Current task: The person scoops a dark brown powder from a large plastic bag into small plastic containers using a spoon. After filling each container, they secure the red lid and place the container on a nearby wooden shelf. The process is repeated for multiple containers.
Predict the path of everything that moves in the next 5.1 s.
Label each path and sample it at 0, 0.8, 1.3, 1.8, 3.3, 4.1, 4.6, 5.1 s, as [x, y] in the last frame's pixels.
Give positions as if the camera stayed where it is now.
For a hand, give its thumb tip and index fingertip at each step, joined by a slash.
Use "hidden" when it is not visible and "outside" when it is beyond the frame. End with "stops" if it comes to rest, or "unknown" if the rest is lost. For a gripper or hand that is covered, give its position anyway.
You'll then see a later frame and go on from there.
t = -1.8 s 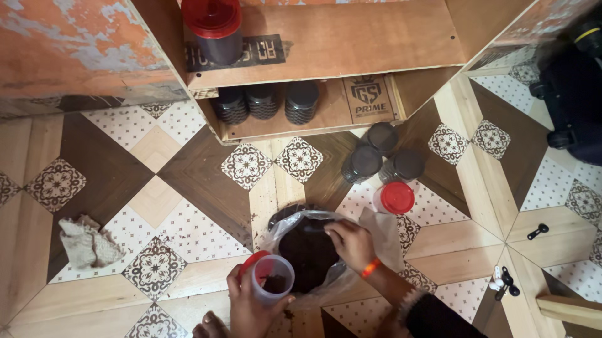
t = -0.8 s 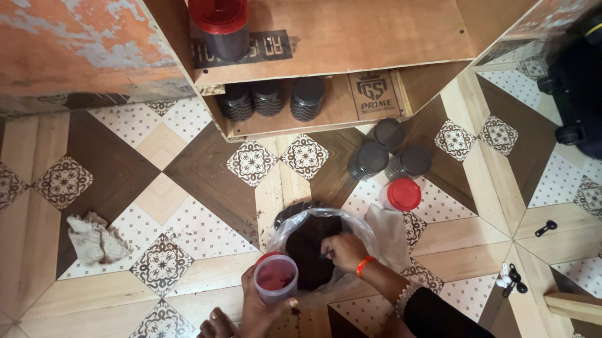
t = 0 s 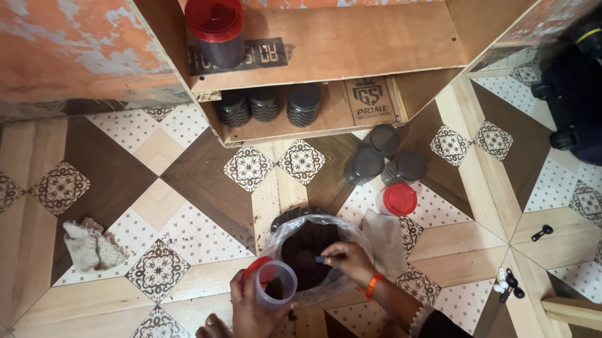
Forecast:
clear plastic container: [275, 284] [273, 279] [276, 281] [273, 281] [278, 281] [272, 282] [274, 282] [289, 283]
red container lid: [255, 269] [254, 263] [257, 264] [255, 265] [259, 264] [255, 265] [256, 267] [271, 265]
small blue spoon: [316, 259] [327, 237] [323, 256] [318, 262] [319, 239] [312, 261] [322, 258] [304, 280]
left hand: [291, 306]/[258, 265] [293, 301]/[256, 256] [295, 302]/[257, 259] [294, 300]/[257, 261] [291, 297]/[264, 264] [287, 299]/[258, 264] [288, 300]/[259, 266] [302, 305]/[275, 264]
right hand: [326, 261]/[323, 255] [342, 244]/[337, 236] [332, 258]/[323, 255] [323, 260]/[317, 261] [334, 240]/[328, 236] [315, 258]/[311, 257] [331, 257]/[327, 254] [322, 280]/[314, 271]

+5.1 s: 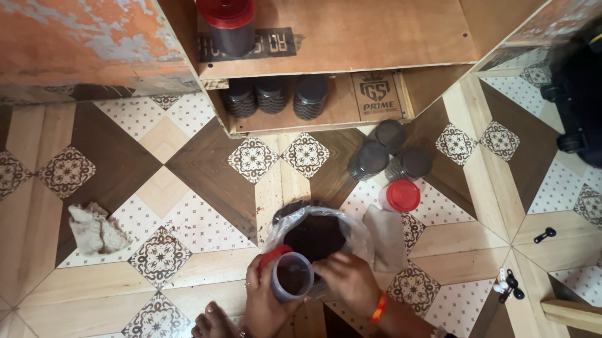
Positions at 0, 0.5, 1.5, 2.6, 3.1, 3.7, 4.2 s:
clear plastic container: [292, 276] [280, 275] [274, 275] [279, 275] [283, 280] [280, 277] [275, 275]
red container lid: [274, 258] [264, 256] [258, 259] [264, 255] [271, 258] [266, 257] [260, 259]
small blue spoon: [307, 273] [333, 242] [320, 256] [338, 226] [326, 237] [322, 253] [320, 253]
left hand: [304, 298]/[278, 256] [296, 296]/[266, 257] [292, 292]/[259, 259] [297, 295]/[264, 254] [300, 304]/[270, 257] [298, 297]/[267, 258] [294, 293]/[260, 258]
right hand: [324, 273]/[317, 264] [348, 244]/[342, 240] [328, 259]/[327, 255] [352, 237]/[346, 230] [336, 246]/[328, 240] [321, 255]/[321, 251] [329, 258]/[326, 253]

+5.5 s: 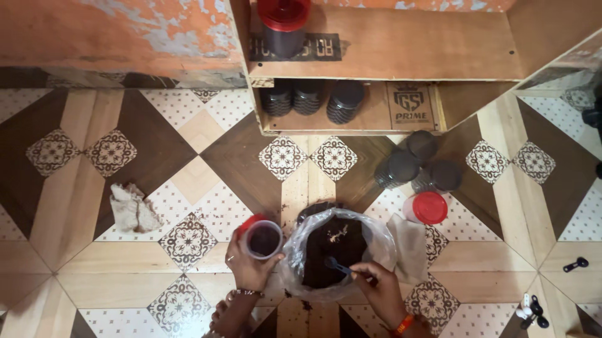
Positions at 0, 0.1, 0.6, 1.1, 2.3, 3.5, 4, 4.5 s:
clear plastic container: [262, 240] [266, 245] [264, 246] [267, 251] [271, 241] [284, 273] [306, 267] [327, 243]
red container lid: [251, 224] [257, 226] [250, 219] [250, 219] [229, 228] [254, 242] [280, 239] [310, 216]
small blue spoon: [338, 266] [338, 269] [343, 261] [357, 248] [351, 258] [346, 262] [354, 264] [369, 250]
left hand: [284, 258]/[244, 230] [279, 264]/[245, 234] [275, 267]/[247, 235] [278, 274]/[253, 241] [235, 244]/[223, 231] [297, 287]/[273, 253] [314, 289]/[298, 250] [328, 266]/[320, 233]
right hand: [354, 276]/[352, 269] [356, 279]/[355, 272] [360, 269]/[359, 262] [370, 263]/[364, 252] [369, 267]/[360, 258] [358, 268]/[354, 261] [364, 265]/[362, 261] [378, 253]/[374, 248]

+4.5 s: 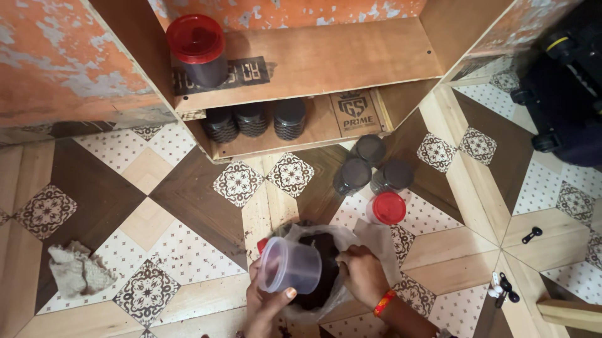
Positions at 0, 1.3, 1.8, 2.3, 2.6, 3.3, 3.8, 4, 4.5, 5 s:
clear plastic container: [290, 267] [275, 299] [251, 285] [255, 294] [268, 299] [276, 297] [265, 294] [276, 296] [303, 286] [298, 280]
red container lid: [262, 246] [230, 274] [216, 280] [215, 282] [221, 282] [233, 278] [224, 278] [237, 273] [273, 255] [270, 272]
small blue spoon: [336, 264] hidden [300, 290] [310, 287] [318, 275] [299, 286] [314, 269] [325, 272] [328, 271] [327, 266]
left hand: [292, 292]/[282, 257] [283, 321]/[258, 284] [266, 303]/[240, 286] [273, 314]/[242, 285] [278, 316]/[250, 283] [286, 313]/[261, 280] [281, 311]/[251, 280] [289, 315]/[264, 278] [290, 290]/[290, 262] [275, 302]/[274, 292]
right hand: [344, 265]/[339, 261] [327, 270]/[324, 268] [302, 290]/[298, 289] [313, 288]/[311, 282] [327, 282]/[324, 275] [323, 293]/[313, 282] [330, 272]/[326, 265] [331, 273]/[330, 266] [332, 271]/[332, 265] [335, 269]/[334, 263]

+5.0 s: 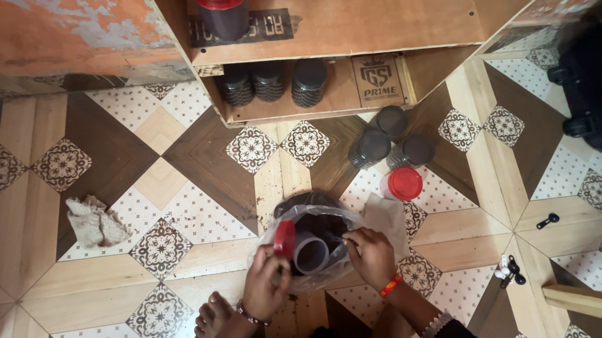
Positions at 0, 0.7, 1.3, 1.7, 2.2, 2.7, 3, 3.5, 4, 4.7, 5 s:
red container lid: [284, 239] [289, 250] [297, 226] stops
left hand: [285, 270]/[285, 260] [279, 268]/[286, 248] [250, 217]/[248, 212] [248, 225]/[244, 220] [263, 254]/[263, 239] [258, 243]/[257, 234] [279, 233]/[276, 215] [245, 231]/[243, 223] [287, 260]/[279, 245] [260, 263]/[259, 256] [285, 242]/[286, 226]
right hand: [346, 242]/[346, 236] [344, 241]/[339, 230] [361, 224]/[355, 210] [359, 221]/[356, 204] [350, 218]/[346, 199] [357, 231]/[364, 215] [347, 244]/[365, 230] [377, 241]/[371, 228] [350, 228]/[339, 212] [359, 228]/[354, 215] [344, 254]/[341, 244]

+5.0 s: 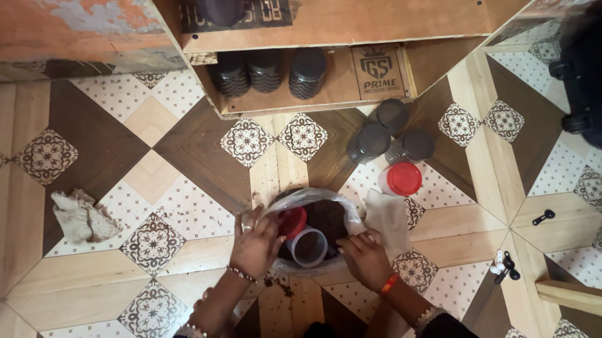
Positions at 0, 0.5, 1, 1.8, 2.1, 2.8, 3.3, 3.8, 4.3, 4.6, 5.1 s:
clear plastic container: [308, 247] [308, 243] [316, 235] [315, 248] [302, 246] [293, 245] [293, 249] [289, 248] [285, 246] [284, 245] [281, 246]
red container lid: [292, 222] [277, 217] [278, 228] [285, 222] [281, 221] [273, 221] [273, 224] [269, 226] [267, 225] stops
small blue spoon: hidden hidden hidden hidden [327, 239] [322, 241] [338, 217] [336, 217] [333, 225] [324, 224] [316, 231]
left hand: [279, 238]/[280, 222] [270, 228]/[271, 221] [267, 235]/[268, 220] [316, 269]/[290, 225] [305, 263]/[279, 225] [300, 263]/[271, 227] [299, 263]/[272, 229] [299, 261]/[267, 228] [298, 261]/[263, 226] stops
right hand: [340, 251]/[337, 240] [323, 239]/[326, 233] [334, 232]/[333, 222] [330, 242]/[327, 231] [332, 241]/[331, 235] [337, 252]/[337, 248] [352, 221]/[346, 211] [343, 221]/[337, 216] [336, 222]/[329, 219] [329, 223]/[323, 219] [324, 228]/[317, 225]

